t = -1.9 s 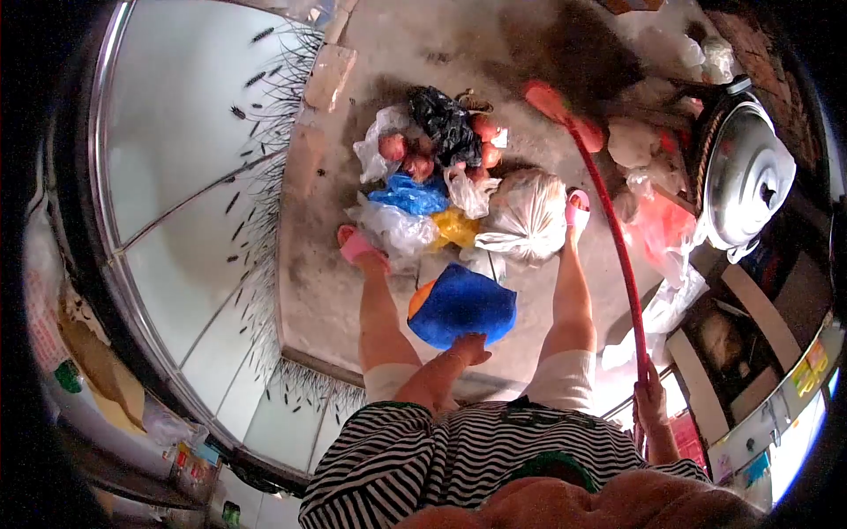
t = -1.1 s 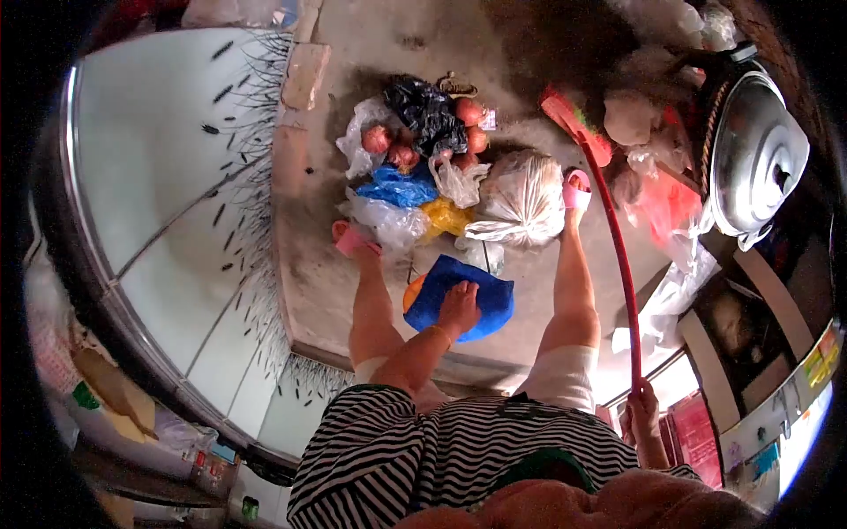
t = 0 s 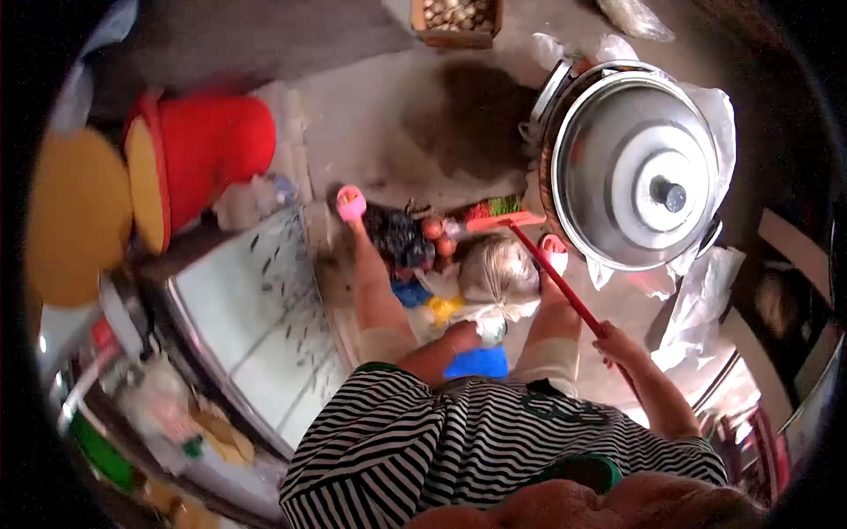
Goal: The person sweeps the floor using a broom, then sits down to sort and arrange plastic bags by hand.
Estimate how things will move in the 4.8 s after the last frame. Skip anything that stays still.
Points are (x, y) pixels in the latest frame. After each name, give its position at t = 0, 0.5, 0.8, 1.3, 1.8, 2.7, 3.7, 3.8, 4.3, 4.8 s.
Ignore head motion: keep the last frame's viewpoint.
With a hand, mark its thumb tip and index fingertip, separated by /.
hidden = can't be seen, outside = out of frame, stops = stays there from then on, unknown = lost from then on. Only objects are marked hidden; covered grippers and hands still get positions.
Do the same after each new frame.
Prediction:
red broom: (545, 264) (496, 212) (500, 132) (518, 199) (508, 172) (501, 170) (529, 228) (527, 238) (513, 293) (676, 441)
left hand: (483, 345)/(479, 337) (448, 324)/(447, 306) (464, 323)/(464, 309) (465, 345)/(461, 338) (466, 354)/(475, 336) (473, 357)/(483, 347) (472, 349)/(483, 344) (469, 348)/(480, 342) (469, 356)/(477, 344) (467, 356)/(473, 343)
right hand: (602, 346)/(604, 335) (513, 284)/(517, 262) (502, 183)/(503, 160) (528, 271)/(528, 247) (507, 235)/(507, 216) (528, 236)/(527, 214) (545, 319)/(538, 295) (544, 322)/(535, 300) (531, 442)/(526, 426) (571, 497)/(586, 500)

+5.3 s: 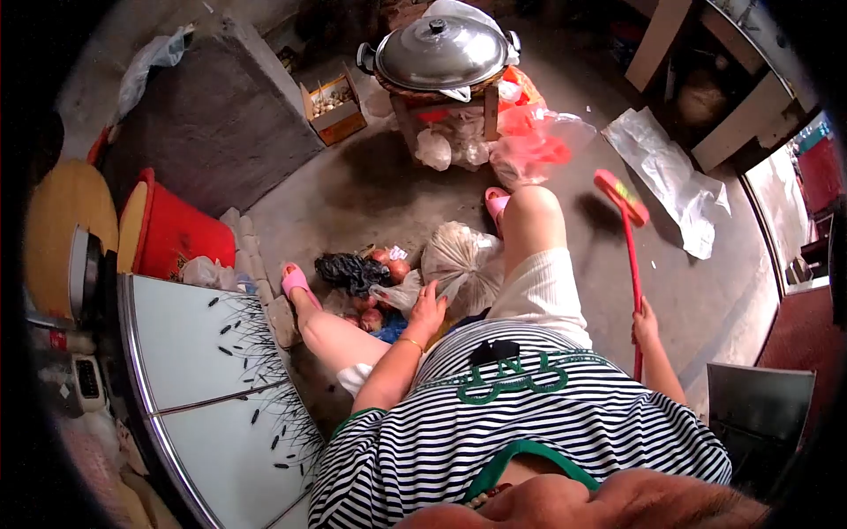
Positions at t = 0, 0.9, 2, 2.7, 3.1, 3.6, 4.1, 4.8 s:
red broom: (633, 258) (590, 201) stops
lemon-yellow plastic bag: hidden hidden hidden (439, 195) (419, 234) (406, 208) stops
long translucent plastic bag: hidden hidden hidden hidden (403, 218) (390, 195) (364, 204) (364, 204)
left hand: (446, 298)/(435, 281) (420, 213)/(410, 201) (447, 129)/(439, 122) (440, 157)/(439, 159) (432, 215)/(435, 215) (423, 167)/(419, 160) (451, 191)/(454, 187) (462, 276)/(470, 254)
right hand: (636, 316)/(642, 297) (553, 189)/(554, 176) (455, 128)/(456, 126) (446, 197)/(439, 191) (452, 131)/(452, 127) (455, 158)/(455, 158) (460, 185)/(442, 183) (535, 120)/(520, 115)

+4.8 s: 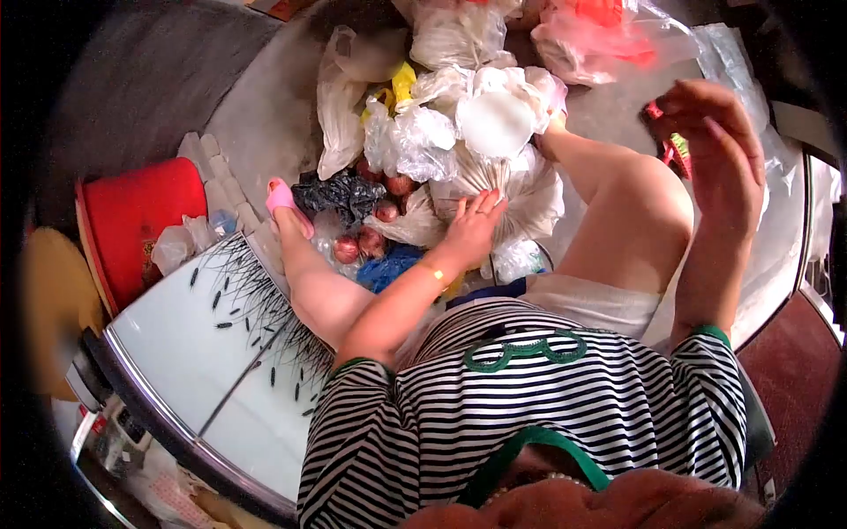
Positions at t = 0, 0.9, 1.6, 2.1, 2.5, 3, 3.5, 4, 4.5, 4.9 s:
full knotted white bag: (503, 192) (411, 253) (252, 172) (213, 128) (222, 136) stops
long translucent plastic bag: (341, 103) (341, 103) (341, 103) (341, 103) (341, 103) (349, 88) (388, 102) (348, 98) stops
small red plastic bag: hidden outside outside outside outside outside outside outside (447, 130) (440, 57)
left hand: (484, 231)/(498, 202) (402, 267)/(412, 252) (186, 245)/(178, 228) (178, 154)/(177, 150) (217, 140)/(211, 143) (339, 111)/(332, 99) (397, 160)/(390, 146) (417, 18)/outside (439, 62)/(435, 51) outside
right hand: (711, 125)/(681, 87) (554, 86)/(535, 75) (426, 49)/(419, 32) (359, 79)/(362, 58) (350, 71)/(374, 51) (348, 94)/(367, 77) outside (466, 44)/(459, 20) (466, 36)/(469, 30) (489, 28)/(491, 20)

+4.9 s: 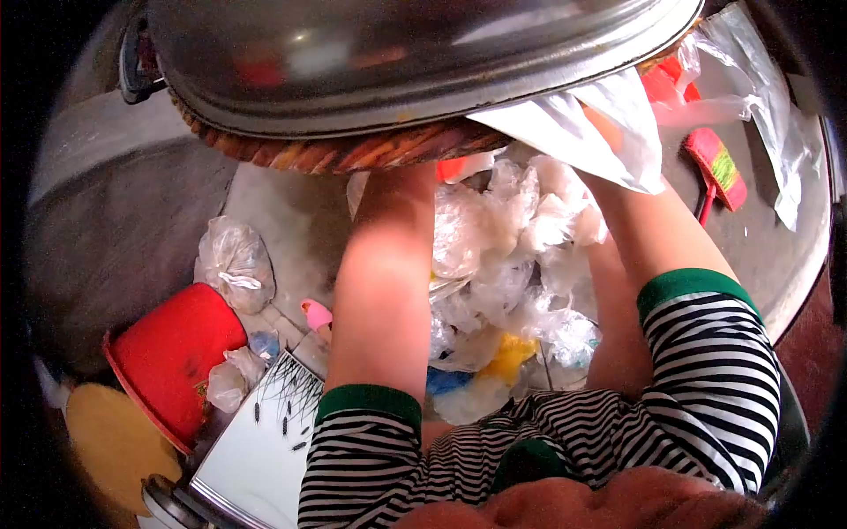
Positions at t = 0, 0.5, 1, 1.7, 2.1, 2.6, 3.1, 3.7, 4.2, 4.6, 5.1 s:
lidded steel wok on wicker tray: (410, 63) (410, 63) (410, 63) (410, 63) (410, 63) (410, 63) (410, 63) (410, 63) (410, 63) (410, 63) outside
wooden stool: outside outside outside outside outside outside outside outside outside outside (476, 46)
long translucent plastic bag: (355, 233) (355, 233) (355, 233) (355, 233) (355, 233) (355, 233) (355, 233) (355, 233) (364, 238) (345, 280) (345, 280)
small red plastic bag: (451, 168) (420, 187) (433, 257) stops
clear plastic bag with green print: hidden hidden hidden hidden hidden (429, 189) (459, 225) (482, 222) (497, 232) stops
thin white plastic bag: hidden hidden hidden hidden hidden (505, 208) (468, 338) (535, 295) (546, 325) stops
clear bag with red plastic inside: hidden hidden hidden hidden hidden hidden (484, 207) (545, 174) (528, 169) stops
left hand: (457, 72)/(441, 56) (488, 205)/(491, 208) (491, 259)/(492, 234) (449, 179)/(442, 153) (457, 172)/(456, 150) (472, 248)/(480, 225) (484, 319)/(492, 301) (490, 309)/(498, 294) (403, 172)/(397, 160) (423, 256)/(424, 242) (347, 100)/(315, 73)
right hand: (503, 113)/(501, 95) (516, 211)/(507, 197) (497, 158)/(499, 143) (498, 153)/(496, 128) (500, 145)/(496, 108) (506, 246)/(486, 209) (504, 368)/(487, 358) (503, 245)/(481, 223) (537, 171)/(525, 149) (585, 113)/(567, 93) (526, 81)/(509, 67)

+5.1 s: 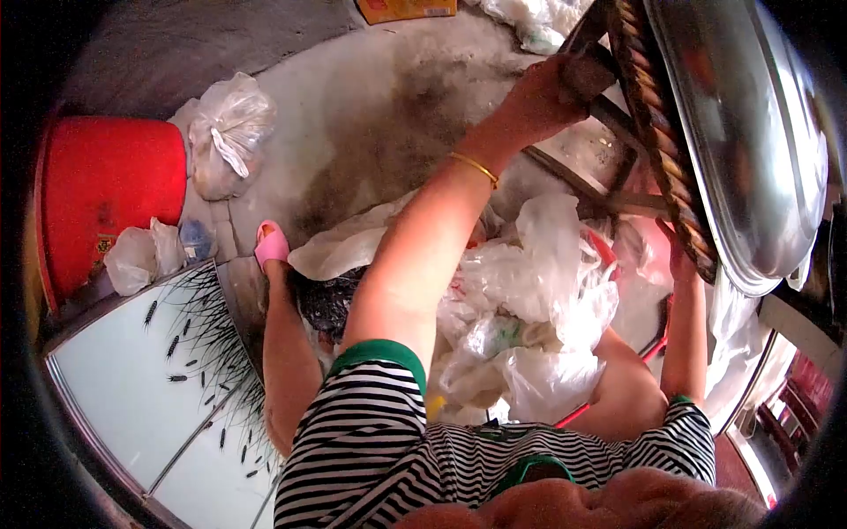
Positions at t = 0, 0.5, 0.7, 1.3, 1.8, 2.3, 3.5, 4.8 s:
lidded steel wok on wicker tray: (735, 139) (702, 100) (623, 60) (319, 47) (239, 69) (200, 79) (159, 119) (168, 41)
wooden stool: (589, 132) (553, 123) (489, 120) (397, 106) (341, 103) (316, 96) (317, 94) (308, 72)
thin white plastic bag: (549, 377) (549, 377) (549, 377) hidden hidden hidden hidden (552, 439)
left hand: (585, 115)/(589, 73) (530, 98)/(520, 68) (436, 80)/(429, 56) (240, 118)/(233, 99) (192, 132)/(183, 117) (193, 130)/(183, 113) (194, 129)/(179, 112) (450, 443)/(452, 426)
right hand: (682, 216)/(675, 197) (655, 186)/(646, 167) (603, 154)/(593, 135) (395, 105)/(391, 85) (316, 74)/(336, 43) (308, 71)/(350, 31) (307, 59)/(326, 27) (599, 442)/(614, 429)

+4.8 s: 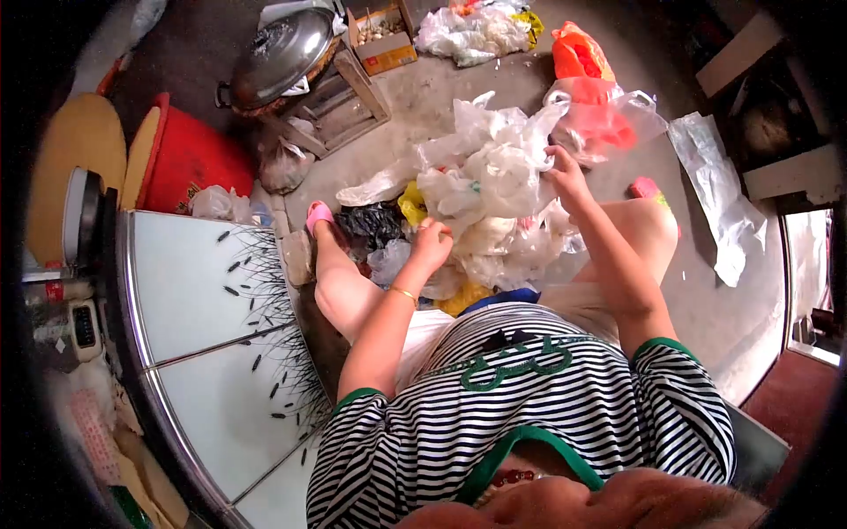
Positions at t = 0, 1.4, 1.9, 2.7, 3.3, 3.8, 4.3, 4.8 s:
clear plastic bag with green print: (496, 165) (481, 101) stops
thin white plastic bag: (516, 198) (576, 151) (560, 150) (464, 191) (464, 196) (460, 210) (450, 210) (461, 197)
clear bag with red plastic inside: hidden (537, 162) (537, 162) (537, 162) (537, 162) (535, 139) (535, 154) (523, 127)
left hand: (449, 239)/(448, 229) (501, 216)/(494, 183) (503, 243)/(503, 219) (481, 206)/(482, 206) (480, 199)/(483, 201) (473, 207)/(471, 206) (465, 213)/(464, 213) (509, 192)/(506, 185)
right hand: (543, 175)/(540, 155) (599, 164)/(595, 156) (567, 170)/(564, 159) (481, 208)/(479, 191) (491, 217)/(485, 212) (521, 171)/(521, 162) (549, 171)/(546, 172) (513, 160)/(507, 160)

